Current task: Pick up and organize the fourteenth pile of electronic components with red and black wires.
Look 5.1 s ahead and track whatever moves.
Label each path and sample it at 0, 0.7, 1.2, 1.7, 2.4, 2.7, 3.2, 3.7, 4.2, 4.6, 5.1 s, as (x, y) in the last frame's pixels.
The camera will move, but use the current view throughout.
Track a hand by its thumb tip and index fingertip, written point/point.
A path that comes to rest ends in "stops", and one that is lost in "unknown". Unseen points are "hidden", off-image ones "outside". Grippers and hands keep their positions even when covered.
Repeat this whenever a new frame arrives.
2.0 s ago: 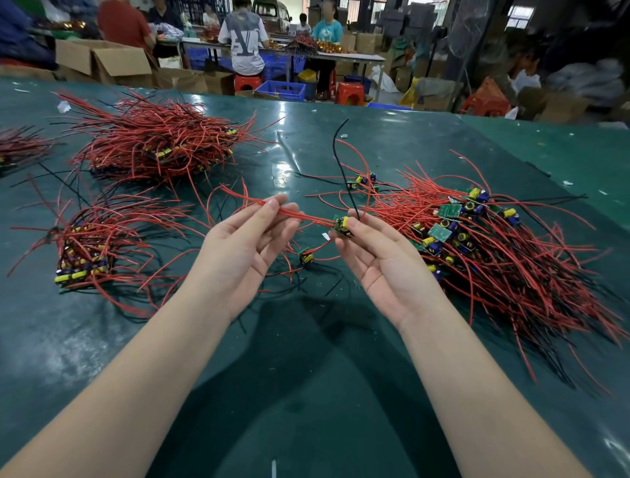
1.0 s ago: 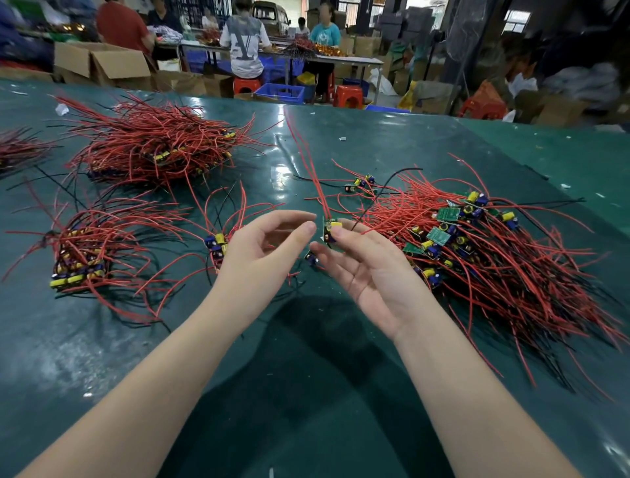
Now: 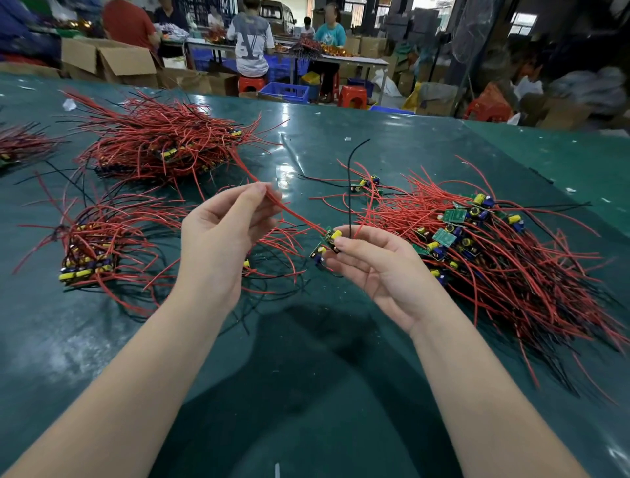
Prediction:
small circuit board with red and black wires: (332, 238) (335, 242) (334, 248) (316, 230) (331, 233) (339, 229) (339, 235) (339, 226) (344, 220) (351, 226) (349, 237)
left hand: (261, 186)/(275, 187) (256, 186)/(266, 194) (234, 171)/(257, 181) (303, 224)/(315, 218) (329, 252)/(333, 236) (333, 254)/(340, 261) (320, 246)/(330, 255) (319, 239)/(329, 253) (317, 246)/(324, 245) (315, 247)/(329, 249) (326, 265)/(338, 265)
right hand: (334, 244)/(334, 234) (337, 250)/(334, 242) (333, 252)/(333, 243) (332, 241)/(321, 228) (332, 243)/(323, 226) (343, 234)/(333, 224) (335, 240)/(332, 227) (339, 230)/(332, 228) (345, 224)/(341, 219) (346, 232)/(346, 220) (346, 243)/(339, 230)

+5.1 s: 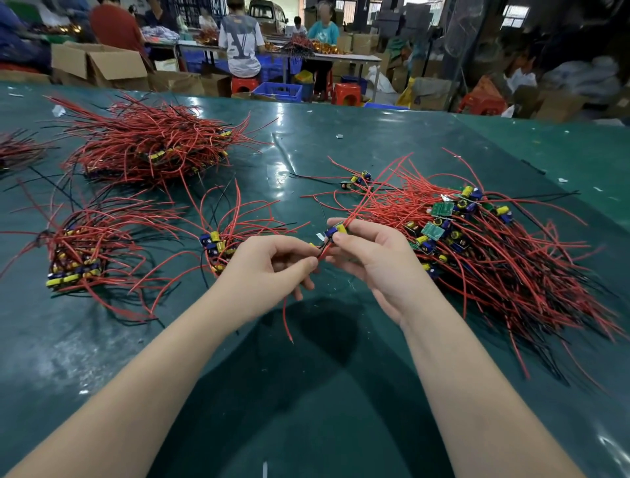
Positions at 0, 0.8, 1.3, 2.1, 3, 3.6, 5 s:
small circuit board with red and black wires: (335, 233) (339, 230) (354, 219) (381, 204) (389, 198) (400, 194) (397, 169)
left hand: (312, 261)/(324, 260) (314, 260)/(324, 265) (321, 256)/(333, 262) (310, 256)/(323, 268) (290, 225)/(291, 251) (297, 237)/(299, 248) (333, 263)/(339, 287)
right hand: (332, 238)/(324, 226) (337, 235)/(326, 219) (350, 224)/(343, 204) (373, 210)/(373, 185) (379, 203)/(383, 179) (394, 199)/(397, 182) (399, 173)/(392, 170)

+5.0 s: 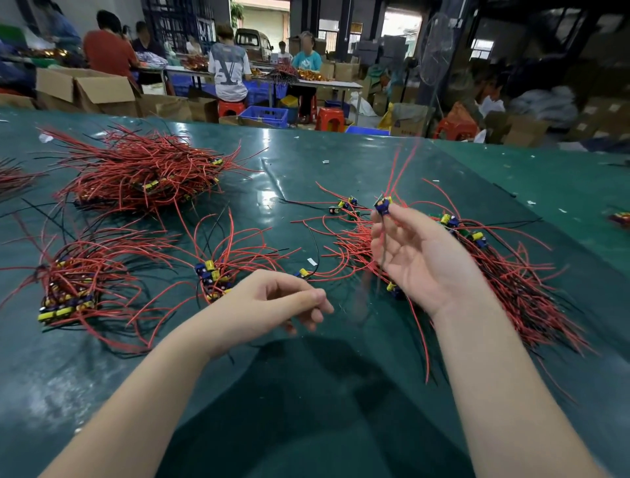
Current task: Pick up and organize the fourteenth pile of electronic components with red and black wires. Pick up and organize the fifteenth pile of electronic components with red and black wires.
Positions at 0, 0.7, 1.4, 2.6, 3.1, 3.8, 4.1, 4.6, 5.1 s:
small circuit board with red and black wires: (383, 205) (446, 215) (444, 220) stops
small circuit board with red and black wires: (305, 274) (305, 274) (305, 274) (290, 270) (290, 271) (288, 278) (289, 275) (301, 275) (318, 265)
left hand: (327, 292)/(333, 314) (254, 244)/(273, 254) (232, 270)/(242, 255) (288, 262)/(295, 258) (286, 261)/(290, 254) (274, 252)/(292, 244) (272, 252)/(287, 253) (268, 264)/(285, 257) (275, 246)/(284, 243)
right hand: (385, 206)/(379, 204) (450, 216)/(442, 209) (321, 262)/(323, 245) (293, 271)/(297, 257) (290, 274)/(293, 266) (286, 281)/(286, 273) (284, 281)/(286, 272) (293, 280)/(290, 270) (312, 259)/(314, 262)

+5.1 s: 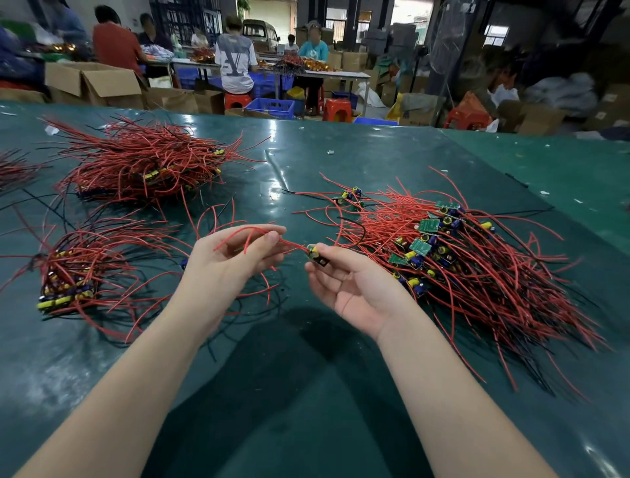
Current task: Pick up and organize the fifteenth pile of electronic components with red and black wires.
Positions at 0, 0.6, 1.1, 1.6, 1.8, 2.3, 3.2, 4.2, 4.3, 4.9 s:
small circuit board with red and black wires: (317, 255) (316, 254) (317, 258) (329, 252) (337, 249) (338, 250) (327, 253) (302, 260) (301, 259) (290, 243)
left hand: (273, 236)/(282, 233) (262, 229)/(277, 232) (248, 219)/(265, 222) (240, 212)/(255, 205) (251, 216)/(263, 216) (235, 206)/(256, 209) (218, 217)/(237, 225) (294, 259)/(297, 254) (294, 260)/(294, 255) (293, 248)/(286, 240)
right hand: (311, 249)/(313, 251) (315, 249)/(308, 250) (313, 252)/(313, 256) (323, 247)/(324, 249) (332, 244)/(333, 246) (334, 244)/(333, 249) (329, 250)/(321, 250) (302, 257)/(303, 251) (302, 254)/(300, 251) (306, 250)/(308, 242)

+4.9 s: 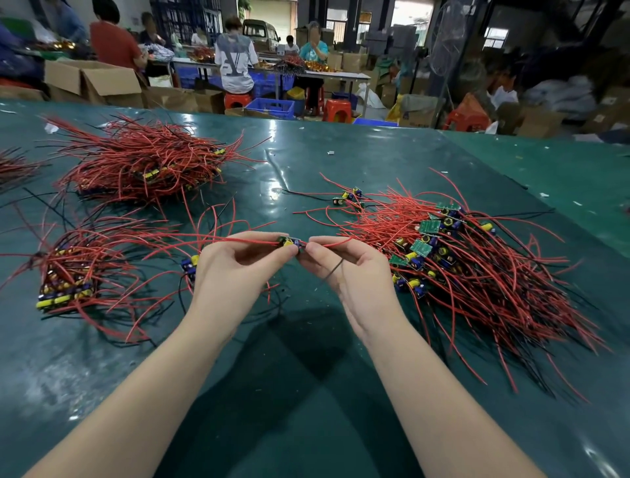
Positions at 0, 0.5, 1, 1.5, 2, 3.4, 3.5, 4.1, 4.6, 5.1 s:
small circuit board with red and black wires: (290, 243) (289, 245) (289, 247) (285, 241) (279, 235) (264, 232) (263, 233) (242, 229) (251, 232) (262, 236)
left hand: (293, 249)/(287, 241) (286, 248)/(288, 242) (291, 251)/(288, 243) (281, 241)/(284, 237) (283, 239)/(277, 231) (264, 233)/(259, 227) (264, 232)/(260, 227) (237, 219)/(241, 221) (247, 223)/(252, 227) (257, 226)/(263, 229)
right hand: (307, 250)/(308, 243) (310, 249)/(316, 242) (329, 239)/(326, 241) (337, 230)/(330, 230) (346, 225)/(345, 223) (338, 263)/(336, 255) (336, 268)/(333, 266) (325, 265)/(325, 286) (334, 248)/(338, 272) (371, 214)/(363, 240)

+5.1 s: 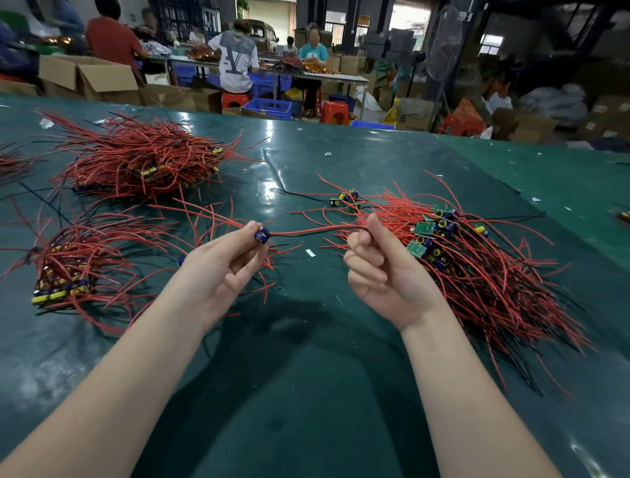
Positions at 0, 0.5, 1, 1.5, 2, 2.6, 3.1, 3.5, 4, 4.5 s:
small circuit board with red and black wires: (261, 235) (258, 229) (267, 228) (275, 229) (262, 228) (246, 225) (233, 219) (244, 220) (281, 237) (396, 194)
left hand: (255, 225)/(261, 228) (250, 223)/(251, 220) (265, 224)/(261, 217) (266, 227)/(272, 227) (257, 223)/(258, 220) (239, 219)/(242, 217) (227, 213)/(229, 212) (234, 214)/(242, 218) (271, 230)/(275, 226) (305, 261)/(322, 255)
right hand: (369, 214)/(361, 240) (310, 249)/(306, 231) (315, 245)/(317, 238) (333, 229)/(324, 224) (316, 260)/(316, 265) (339, 248)/(334, 247) (324, 261)/(322, 272) (361, 214)/(344, 226) (277, 255)/(271, 267) (390, 198)/(370, 206)

